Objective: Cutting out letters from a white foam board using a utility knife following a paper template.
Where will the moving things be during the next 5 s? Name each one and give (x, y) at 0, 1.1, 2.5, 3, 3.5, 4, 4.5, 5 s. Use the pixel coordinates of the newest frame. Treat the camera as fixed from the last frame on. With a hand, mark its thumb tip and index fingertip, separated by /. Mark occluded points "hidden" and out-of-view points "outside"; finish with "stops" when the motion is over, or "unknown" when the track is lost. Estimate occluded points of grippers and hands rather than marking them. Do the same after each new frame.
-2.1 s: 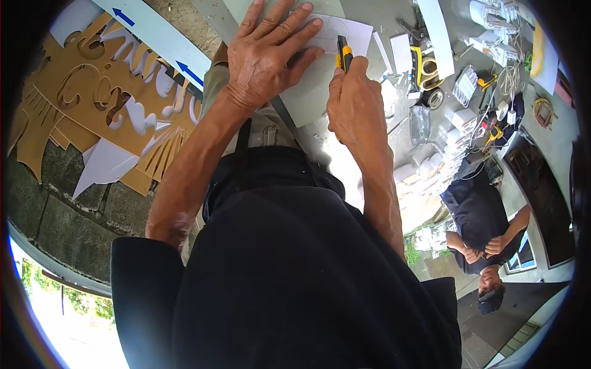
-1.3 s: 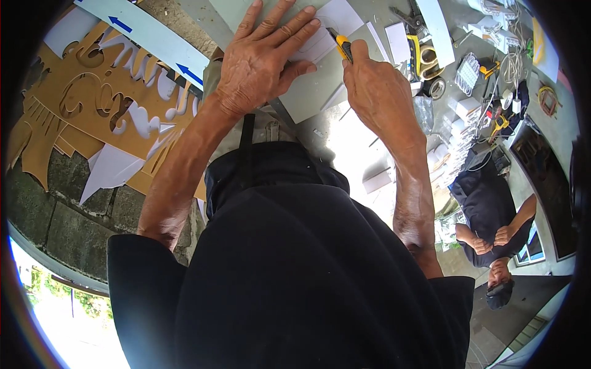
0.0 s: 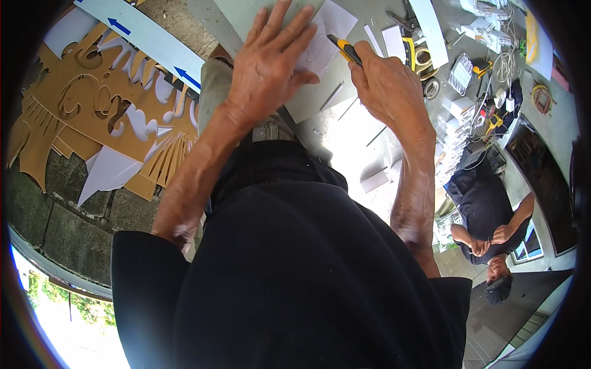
yellow and black utility knife: (347, 51) (337, 59) (340, 60) (340, 63) (339, 66) (339, 69) (340, 74) (336, 75)
left hand: (316, 77)/(316, 29) (305, 73)/(334, 14) (309, 73)/(325, 18) (308, 72)/(326, 17) (310, 74)/(327, 18) (309, 71)/(327, 18) (312, 73)/(327, 19) (308, 71)/(322, 18)
right hand: (354, 67)/(365, 67) (329, 76)/(342, 80) (335, 76)/(347, 78) (335, 80)/(347, 82) (333, 83)/(345, 86) (334, 87)/(345, 89) (334, 92)/(344, 94) (329, 93)/(341, 95)

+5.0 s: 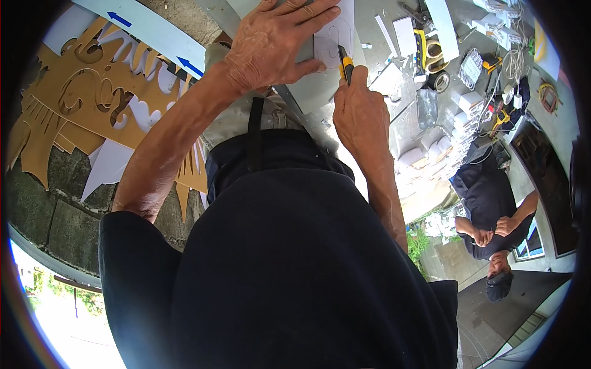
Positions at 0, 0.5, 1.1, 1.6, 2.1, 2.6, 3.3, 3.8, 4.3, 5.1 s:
yellow and black utility knife: (347, 66) (350, 70) (349, 74) (347, 75) (354, 75) (356, 72) (352, 75) (350, 78) (363, 70) (356, 74)
small white foam board with letter template: (333, 31) (335, 32) (337, 32) (336, 33) (336, 34) (328, 42) (326, 44) (328, 43) (333, 52) (329, 48)
right hand: (340, 84)/(352, 87) (342, 87)/(354, 89) (341, 90)/(353, 93) (340, 92)/(351, 95) (354, 90)/(365, 92) (361, 90)/(372, 91) (349, 92)/(361, 93) (347, 91)/(357, 98) (370, 84)/(380, 84) (353, 92)/(365, 93)

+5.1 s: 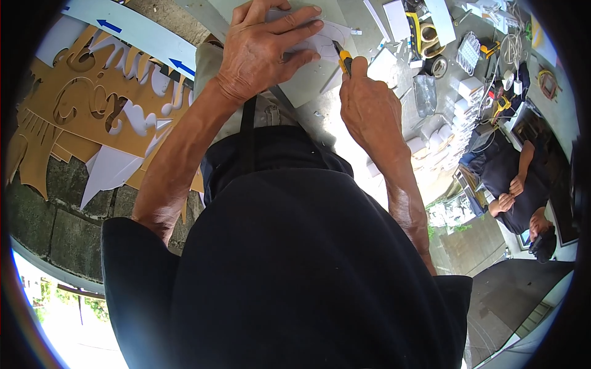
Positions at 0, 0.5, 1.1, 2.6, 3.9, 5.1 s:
left hand: (312, 57)/(322, 28) (313, 61)/(317, 33) (318, 65)/(322, 39) stops
right hand: (343, 80)/(356, 80) (360, 70)/(372, 72) (350, 77)/(362, 80) (339, 81)/(349, 88) stops

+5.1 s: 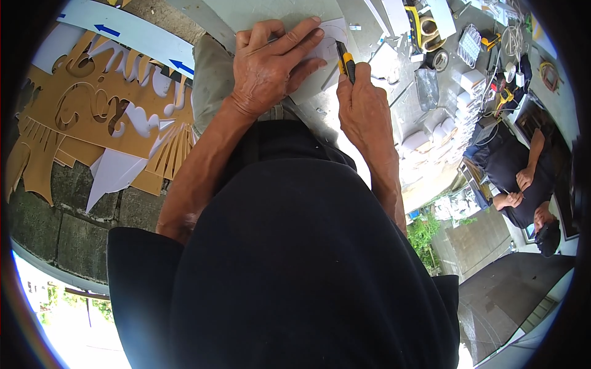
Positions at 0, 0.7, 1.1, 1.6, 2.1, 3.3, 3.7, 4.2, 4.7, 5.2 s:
yellow and black utility knife: (347, 63) (346, 64) (360, 66) (350, 66) (349, 64) (344, 65) (343, 67) (349, 63) (343, 66) (342, 67)
small white foam board with letter template: (318, 42) (318, 45) (321, 49) (321, 49) (322, 48) (323, 50) (323, 51) (326, 61) stops
left hand: (318, 64)/(320, 37) (317, 66)/(317, 39) (314, 79)/(316, 49) (312, 80)/(316, 48) (312, 79)/(316, 47) (301, 91)/(317, 48) (304, 91)/(318, 48) (311, 89)/(332, 37) stops
right hand: (341, 78)/(354, 82) (344, 78)/(355, 84) (355, 82)/(367, 85) (344, 80)/(355, 82) (344, 79)/(355, 80) (337, 79)/(347, 86) (335, 80)/(344, 89) (349, 78)/(361, 79) (336, 82)/(350, 86) unknown

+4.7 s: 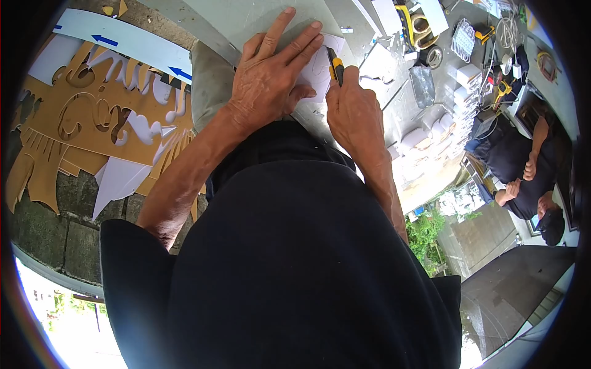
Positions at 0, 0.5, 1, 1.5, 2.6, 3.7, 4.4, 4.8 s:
yellow and black utility knife: (337, 68) (336, 70) (336, 71) (333, 72) (333, 73) (354, 90) (349, 93) (355, 87)
small white foam board with letter template: (319, 67) (319, 67) (318, 67) (317, 67) (318, 67) (306, 60) (298, 59) (292, 44)
left hand: (306, 93)/(323, 42) (307, 93)/(323, 43) (308, 92)/(322, 42) (305, 91)/(319, 42) (304, 89)/(323, 41) (285, 64)/(277, 46) (295, 44)/(292, 34) (287, 39)/(282, 5)

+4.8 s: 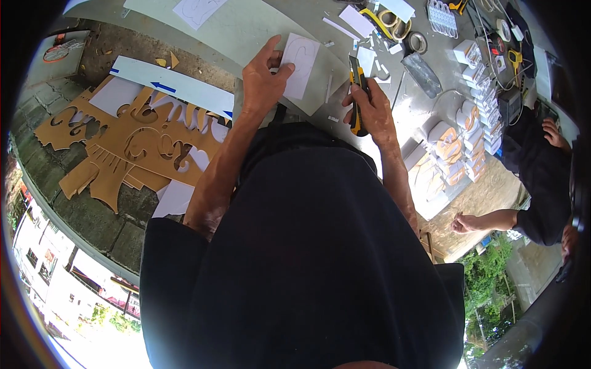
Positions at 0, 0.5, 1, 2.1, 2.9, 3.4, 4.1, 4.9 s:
yellow and black utility knife: (357, 89) (339, 65) (335, 64) (332, 63) (337, 54) stops
small white foam board with letter template: (297, 66) (307, 68) stops
left hand: (293, 63)/(283, 41) (306, 90)/(305, 58) (321, 92)/(305, 57) (316, 98)/(306, 61) (305, 96)/(312, 62) stops
right hand: (353, 86)/(351, 90) (336, 75)/(347, 79) (334, 75)/(346, 77) (333, 74)/(345, 73) (347, 62)/(350, 54) (346, 63)/(347, 57) (351, 64)/(355, 60) (351, 62)/(353, 56)

